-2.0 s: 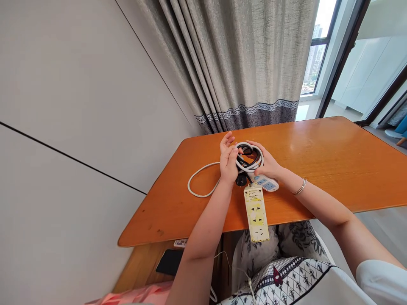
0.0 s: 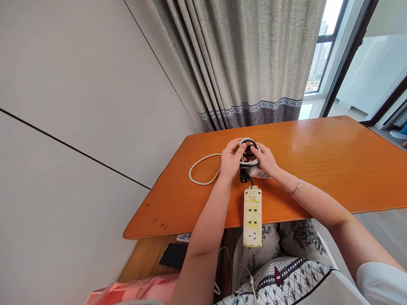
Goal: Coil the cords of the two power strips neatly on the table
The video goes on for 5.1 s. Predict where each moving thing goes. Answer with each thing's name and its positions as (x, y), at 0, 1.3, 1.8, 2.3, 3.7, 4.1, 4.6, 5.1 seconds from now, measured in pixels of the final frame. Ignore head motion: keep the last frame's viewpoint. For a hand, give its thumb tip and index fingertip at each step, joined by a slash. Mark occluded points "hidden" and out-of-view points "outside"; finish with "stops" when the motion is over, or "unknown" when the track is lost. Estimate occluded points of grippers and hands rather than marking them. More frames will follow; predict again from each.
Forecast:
yellow and cream power strip with black cord: (252, 217) (248, 182) (245, 185) (246, 184) (200, 172) (174, 176) stops
white power strip with white cord: (259, 173) (260, 166) (264, 167) (265, 169) (221, 157) (194, 158) stops
left hand: (245, 143)/(248, 144) (248, 154)/(247, 143) (268, 170)/(249, 151) (268, 169)/(250, 155) (224, 165)/(215, 154) (199, 164)/(185, 158) (217, 162)/(206, 148) (263, 167)/(261, 159)
right hand: (248, 146)/(246, 147) (268, 132)/(269, 135) (266, 136)/(268, 140) (270, 145)/(268, 149) (234, 170)/(234, 169) (258, 167)/(258, 165) (260, 167)/(260, 166) (264, 168)/(261, 161)

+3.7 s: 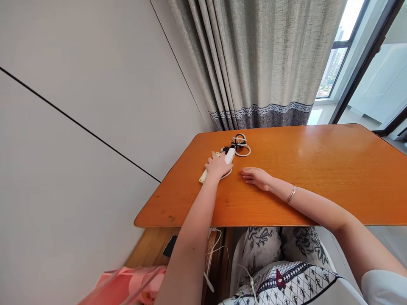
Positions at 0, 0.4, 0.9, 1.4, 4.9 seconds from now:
yellow and cream power strip with black cord: (210, 169) (185, 171) stops
white power strip with white cord: (230, 157) (204, 155) stops
left hand: (232, 165)/(224, 153) (208, 161)/(196, 154) (225, 161)/(216, 147) (270, 170)/(268, 161) unknown
right hand: (242, 170)/(242, 169) (265, 169)/(265, 168) (267, 169)/(267, 168) (270, 171)/(268, 163) (268, 176)/(268, 166)

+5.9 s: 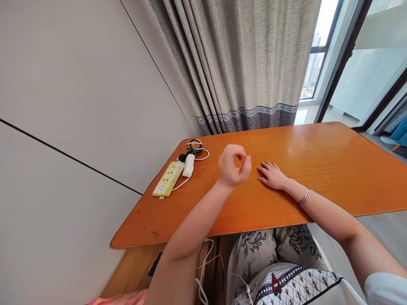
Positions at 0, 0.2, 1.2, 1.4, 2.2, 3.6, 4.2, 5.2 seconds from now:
yellow and cream power strip with black cord: (169, 179) (169, 179) (168, 181) (176, 178) (197, 172) (225, 171) (234, 167) (231, 152)
white power strip with white cord: (188, 165) (188, 165) (202, 168) (213, 170) (226, 180) (252, 188) (257, 189) (250, 179)
left hand: (242, 151)/(241, 150) (225, 147)/(224, 139) (206, 150)/(205, 140) (214, 148)/(212, 139) (240, 153)/(239, 148) (259, 156)/(254, 156) (263, 164)/(265, 163) (215, 120)/(216, 126)
right hand: (258, 179)/(258, 168) (258, 179)/(258, 168) (258, 178)/(257, 168) (258, 178)/(257, 168) (255, 172)/(252, 162) (275, 148)/(275, 148) (296, 138)/(303, 136) (278, 145)/(273, 146)

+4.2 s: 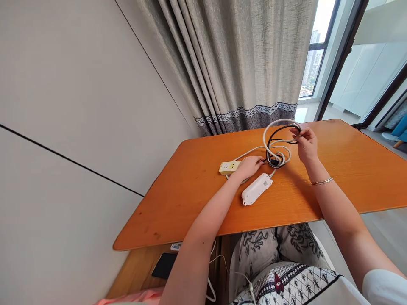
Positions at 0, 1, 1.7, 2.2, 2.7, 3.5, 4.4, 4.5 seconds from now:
yellow and cream power strip with black cord: (233, 168) (229, 153) (214, 148) (213, 148) (212, 148) (226, 168) (238, 177) (238, 177)
white power strip with white cord: (257, 189) (250, 178) (251, 178) (248, 176) stops
left hand: (263, 163)/(265, 162) (213, 121)/(215, 127) (173, 118)/(181, 127) (174, 112)/(197, 128) (173, 111)/(192, 125) (218, 120)/(214, 127) (226, 117)/(230, 132) (215, 112)/(223, 127)
right hand: (294, 136)/(302, 134) (277, 144)/(272, 145) (279, 149)/(277, 148) (272, 151)/(265, 150) (258, 187)/(254, 188) (287, 172)/(276, 150) (258, 136)/(257, 131) (256, 142)/(253, 136)

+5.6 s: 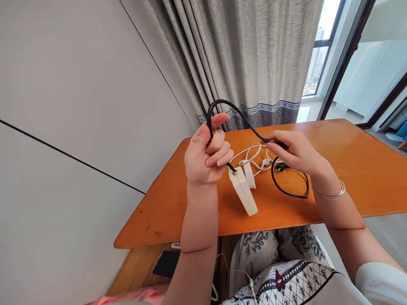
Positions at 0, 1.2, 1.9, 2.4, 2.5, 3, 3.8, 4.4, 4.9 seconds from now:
yellow and cream power strip with black cord: (243, 191) (253, 175) (251, 178) (250, 176) (252, 179) (255, 181) (251, 182) (242, 168) (246, 177)
left hand: (205, 116)/(219, 117) (240, 118)/(242, 130) (265, 134)/(262, 143) (253, 125)/(250, 137) (258, 129)/(254, 140) (256, 128)/(258, 149) (219, 119)/(225, 141) (212, 112)/(223, 137) (248, 137)/(248, 135)
right hand: (265, 145)/(262, 148) (276, 131)/(272, 135) (260, 161)/(263, 151) (263, 141)/(260, 148) (262, 138)/(258, 135) (261, 141)/(261, 143) (260, 158)/(259, 160) (250, 165)/(252, 162) (256, 183)/(243, 169)

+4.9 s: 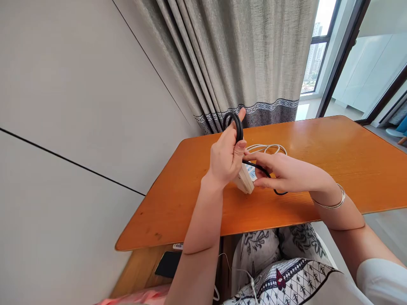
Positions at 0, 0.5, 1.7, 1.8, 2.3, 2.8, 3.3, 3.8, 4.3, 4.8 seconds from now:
yellow and cream power strip with black cord: (244, 177) (254, 190) (259, 188) (256, 185) (244, 172) (246, 184) (241, 182) (255, 187) (249, 186) (253, 181)
left hand: (245, 137)/(245, 134) (251, 132)/(254, 145) (227, 120)/(231, 142) (212, 119)/(224, 139) (187, 115)/(216, 134) (261, 151)/(263, 127) (262, 144)/(262, 143) (264, 138)/(255, 151) (232, 119)/(243, 139) (213, 113)/(230, 136)
right hand: (254, 183)/(241, 169) (261, 141)/(254, 132) (260, 131)/(251, 139) (252, 139)/(245, 138) (261, 155)/(254, 143) (250, 191)/(244, 175) (271, 160)/(264, 150) (255, 140)/(254, 115) (260, 116)/(258, 132) (263, 119)/(245, 128)

